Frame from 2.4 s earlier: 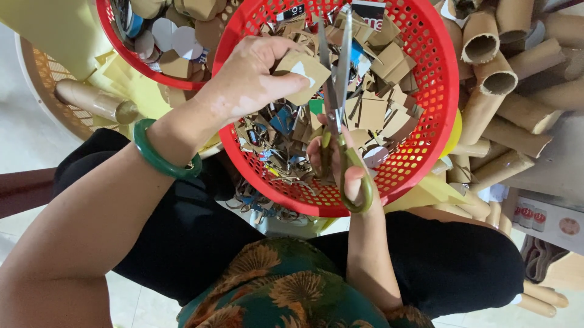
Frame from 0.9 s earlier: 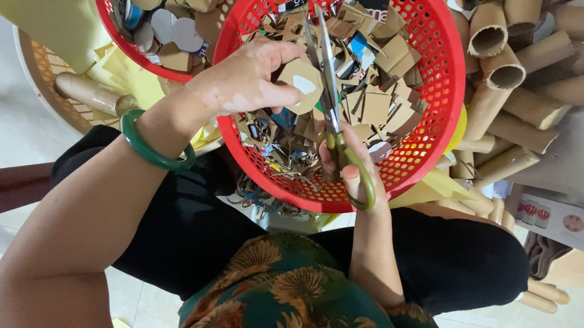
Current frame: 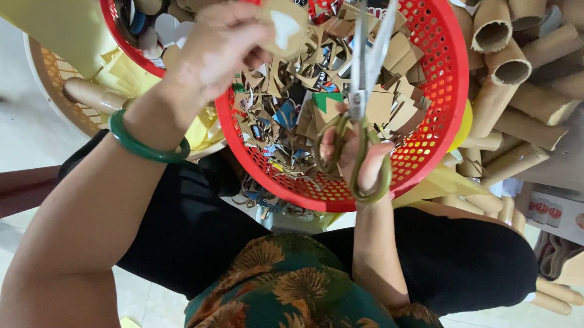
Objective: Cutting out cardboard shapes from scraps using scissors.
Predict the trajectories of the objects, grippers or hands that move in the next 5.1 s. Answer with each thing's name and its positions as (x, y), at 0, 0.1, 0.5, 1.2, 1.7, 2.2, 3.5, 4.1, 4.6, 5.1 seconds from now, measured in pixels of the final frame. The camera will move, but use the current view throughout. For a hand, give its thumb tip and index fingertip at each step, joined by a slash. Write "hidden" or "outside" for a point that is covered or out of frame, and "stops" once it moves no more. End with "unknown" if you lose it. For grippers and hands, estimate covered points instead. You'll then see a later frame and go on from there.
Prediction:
scissors with olive-green handles: (358, 102) (372, 99) (375, 99) (360, 105) (336, 110) (338, 113) (331, 113) (332, 112) (323, 115) (329, 109)
brown cardboard piece with white patch: (283, 27) (251, 8) hidden hidden hidden hidden hidden hidden hidden hidden
plain brown cardboard piece: hidden hidden hidden (313, 48) (303, 69) (302, 71) (288, 67) (295, 65) (289, 72) (298, 56)
left hand: (270, 43)/(275, 44) (219, 58)/(251, 31) (317, 123)/(322, 101) (284, 26)/(299, 26) (308, 72)/(314, 56) (304, 69)/(315, 53) (300, 63)/(296, 45) (298, 70)/(305, 48) (296, 68)/(300, 47) (304, 77)/(302, 61)
right hand: (395, 145)/(334, 106) (409, 137)/(353, 105) (400, 133)/(358, 104) (383, 150)/(343, 111) (362, 169)/(322, 109) (370, 172)/(321, 123) (361, 164)/(316, 127) (360, 159)/(315, 130) (356, 169)/(311, 116) (349, 164)/(312, 122)

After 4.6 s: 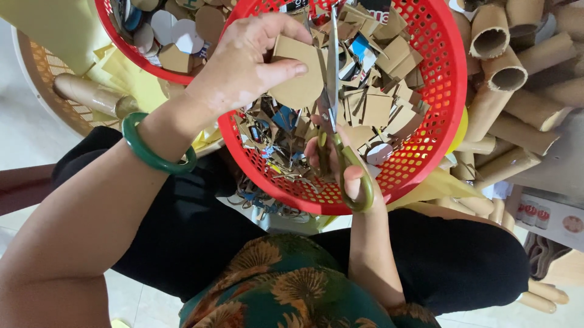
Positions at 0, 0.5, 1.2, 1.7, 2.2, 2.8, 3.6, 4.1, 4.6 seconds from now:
plain brown cardboard piece: (297, 73) (305, 56) (303, 61) (303, 59) (307, 70) (289, 93) (297, 87) (286, 82) (294, 89)
left hand: (304, 69)/(309, 47) (311, 78)/(309, 62) (307, 76)/(310, 64) (307, 75)/(311, 60) (310, 88)/(313, 80) (289, 106)/(291, 96) (303, 86)/(305, 81) (287, 90)/(290, 80) (304, 92)/(305, 85)
right hand: (363, 172)/(315, 117) (355, 167)/(316, 123) (350, 173)/(316, 113) (364, 173)/(318, 128) (373, 175)/(318, 129) (365, 179)/(305, 132) (363, 179)/(307, 122) (359, 176)/(311, 135) (363, 175)/(312, 128)

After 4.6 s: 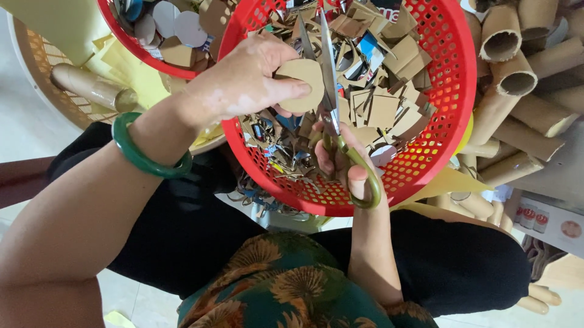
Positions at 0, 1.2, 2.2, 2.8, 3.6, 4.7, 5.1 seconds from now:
scissors with olive-green handles: (330, 118) (343, 110) (389, 100) (372, 102) (350, 109) stops
plain brown cardboard piece: (298, 86) (292, 69) hidden hidden hidden hidden hidden
creased cardboard piece with yellow printed side: hidden hidden hidden (311, 52) (329, 35) (322, 52) (320, 67)
left hand: (308, 89)/(310, 82) (290, 69)/(291, 65) (330, 128)/(347, 110) (307, 48)/(314, 44) (310, 63)/(332, 44) (321, 65)/(309, 18) (314, 64)/(329, 38)
right hand: (367, 174)/(316, 125) (369, 155)/(326, 128) (395, 128)/(367, 114) (384, 145)/(352, 108) (383, 155)/(332, 105) (368, 162)/(323, 119) (379, 167)/(327, 105)

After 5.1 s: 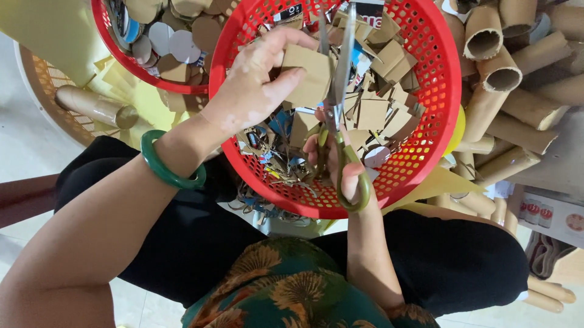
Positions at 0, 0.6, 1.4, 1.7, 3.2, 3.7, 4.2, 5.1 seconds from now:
scissors with olive-green handles: (333, 117) (331, 118) (322, 116) (324, 119) (326, 121) (328, 118) (324, 120) (319, 119)
creased cardboard piece with yellow printed side: (306, 76) (299, 72) (289, 81) (290, 82) (293, 82) (296, 82) (296, 94) (284, 85)
left hand: (300, 73)/(311, 48) (294, 67)/(287, 44) (294, 67)/(292, 55) (296, 72)/(294, 59) (296, 88)/(307, 78) (291, 79)/(293, 72) (290, 82)/(290, 79) (281, 78)/(284, 71)
right hand: (366, 168)/(317, 112) (360, 175)/(316, 123) (355, 172)/(308, 120) (353, 171)/(310, 129) (360, 172)/(311, 132) (363, 170)/(313, 130) (366, 171)/(306, 125) (351, 168)/(308, 133)

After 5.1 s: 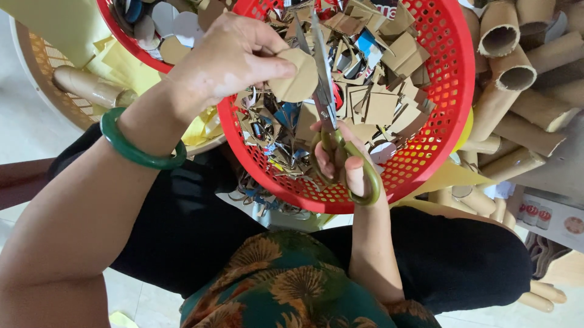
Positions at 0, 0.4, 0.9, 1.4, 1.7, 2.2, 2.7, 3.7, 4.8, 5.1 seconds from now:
scissors with olive-green handles: (328, 113) (339, 108) (375, 92) (381, 97) (360, 103) (340, 108) (342, 113) (337, 111) (329, 109) (330, 112)
creased cardboard piece with yellow printed side: (293, 76) (284, 53) hidden hidden hidden hidden hidden hidden hidden hidden
blue cardboard piece with white stripes: hidden hidden hidden (324, 58) (314, 39) (312, 58) (311, 74) (302, 71) (292, 50) (299, 76)
left hand: (291, 68)/(293, 60) (278, 44)/(279, 39) (317, 111)/(318, 98) (312, 84)/(316, 81) (309, 44)/(317, 37) (315, 67)/(321, 51) (315, 80)/(315, 74) (308, 64)/(303, 51) (297, 41)/(288, 32) (313, 84)/(308, 68)
right hand: (360, 165)/(315, 127) (360, 152)/(322, 126) (393, 121)/(355, 107) (386, 124)/(361, 111) (385, 152)/(341, 105) (365, 159)/(323, 107) (376, 171)/(324, 110) (370, 164)/(319, 120) (352, 161)/(314, 122) (364, 166)/(312, 115)

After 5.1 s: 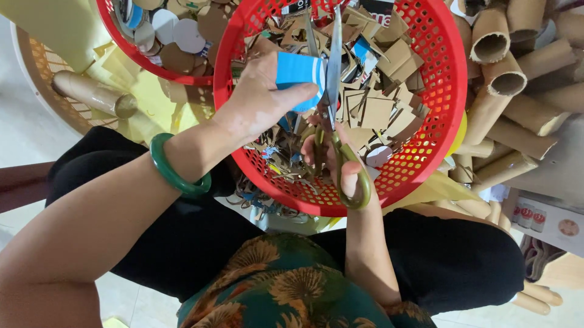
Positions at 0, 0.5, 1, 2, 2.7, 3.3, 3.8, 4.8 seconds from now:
scissors with olive-green handles: (328, 115) (326, 118) (329, 119) (322, 115) (324, 117) (325, 119) (328, 120) (374, 97)
blue cardboard piece with white stripes: (298, 80) (291, 73) (295, 75) (291, 80) (287, 64) (290, 73) (295, 81) hidden
left hand: (312, 88)/(307, 72) (304, 90)/(300, 73) (298, 88)/(301, 69) (299, 78)/(297, 73) (296, 66)/(298, 60) (292, 71)/(294, 60) (299, 76)/(299, 69) (314, 132)/(321, 110)
right hand: (362, 168)/(311, 118) (363, 172)/(311, 129) (368, 170)/(312, 132) (355, 173)/(306, 120) (357, 169)/(309, 129) (360, 167)/(311, 131) (364, 166)/(311, 131) (388, 126)/(356, 110)

